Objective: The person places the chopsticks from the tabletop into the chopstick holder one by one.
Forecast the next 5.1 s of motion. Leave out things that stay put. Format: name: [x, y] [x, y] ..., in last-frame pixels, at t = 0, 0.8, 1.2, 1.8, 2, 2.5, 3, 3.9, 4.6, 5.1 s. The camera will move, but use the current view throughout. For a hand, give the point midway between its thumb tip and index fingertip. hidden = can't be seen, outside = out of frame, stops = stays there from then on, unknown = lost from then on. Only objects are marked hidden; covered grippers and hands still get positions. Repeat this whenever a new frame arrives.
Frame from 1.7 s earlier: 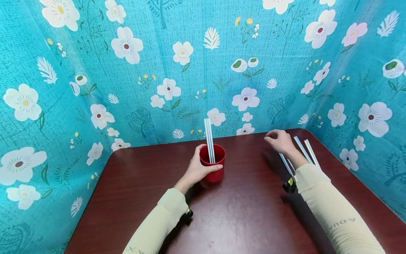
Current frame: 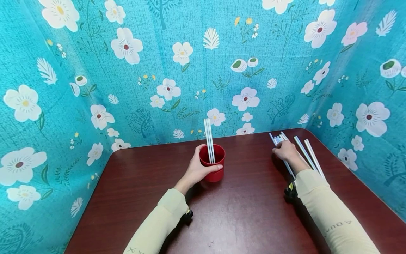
light blue chopstick: [280, 153] [280, 153] [279, 153] [273, 152] [272, 152] [268, 153] [267, 155] [265, 158] [264, 158] [262, 152]
right hand: [280, 149] [286, 148] [285, 149] [277, 150] [276, 151] [273, 153] [272, 155] [269, 157] [268, 158] [266, 152]

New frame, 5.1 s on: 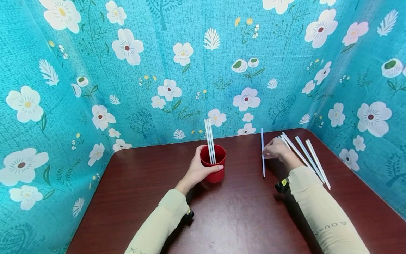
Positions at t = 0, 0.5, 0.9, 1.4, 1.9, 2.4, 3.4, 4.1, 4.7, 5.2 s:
light blue chopstick: [263, 152] [256, 142] [248, 133] [237, 124] [230, 123] [225, 129] [221, 135] [218, 138] [216, 140] [213, 142]
right hand: [267, 153] [259, 142] [252, 133] [241, 125] [233, 124] [229, 131] [224, 135] [222, 140] [220, 143] [218, 145]

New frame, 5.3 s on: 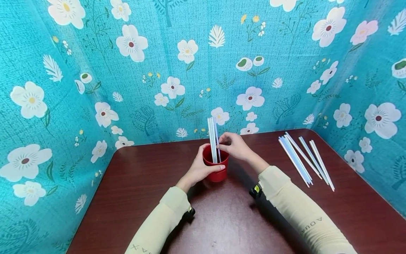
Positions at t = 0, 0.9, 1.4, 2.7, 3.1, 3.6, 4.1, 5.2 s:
white chopstick: hidden hidden hidden [292, 161] [287, 162] [282, 163] [274, 163] [268, 165]
right hand: [221, 144] [234, 139] [247, 136] [288, 146] [286, 149] [282, 152] [277, 156] [272, 159]

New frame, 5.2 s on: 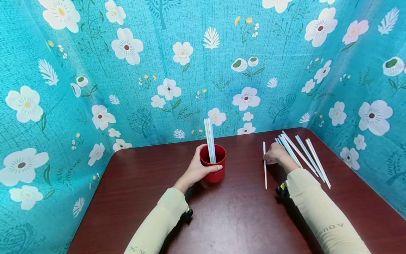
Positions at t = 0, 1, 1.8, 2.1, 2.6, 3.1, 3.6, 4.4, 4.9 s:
white chopstick: [265, 164] [265, 165] [251, 149] [244, 140] [237, 129] [232, 124] [228, 131] [223, 135] [219, 139]
right hand: [269, 158] [268, 159] [254, 140] [248, 132] [241, 121] [238, 116] [233, 124] [227, 130] [223, 135]

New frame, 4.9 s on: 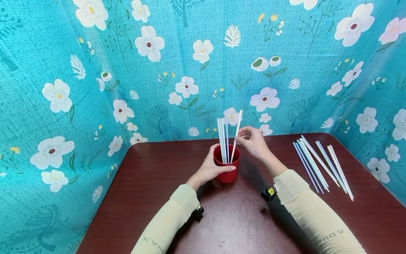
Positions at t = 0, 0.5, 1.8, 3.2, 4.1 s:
right hand: [240, 136] [236, 141] [247, 140] [289, 142] [303, 151]

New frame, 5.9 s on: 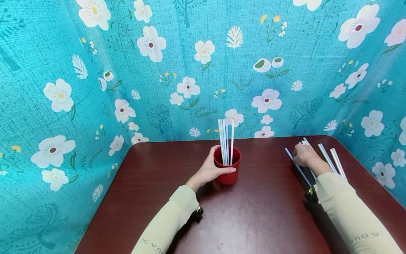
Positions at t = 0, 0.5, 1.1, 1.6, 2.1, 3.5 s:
light blue chopstick: [299, 168] [297, 168] [294, 168] [272, 136] [258, 120] [236, 138]

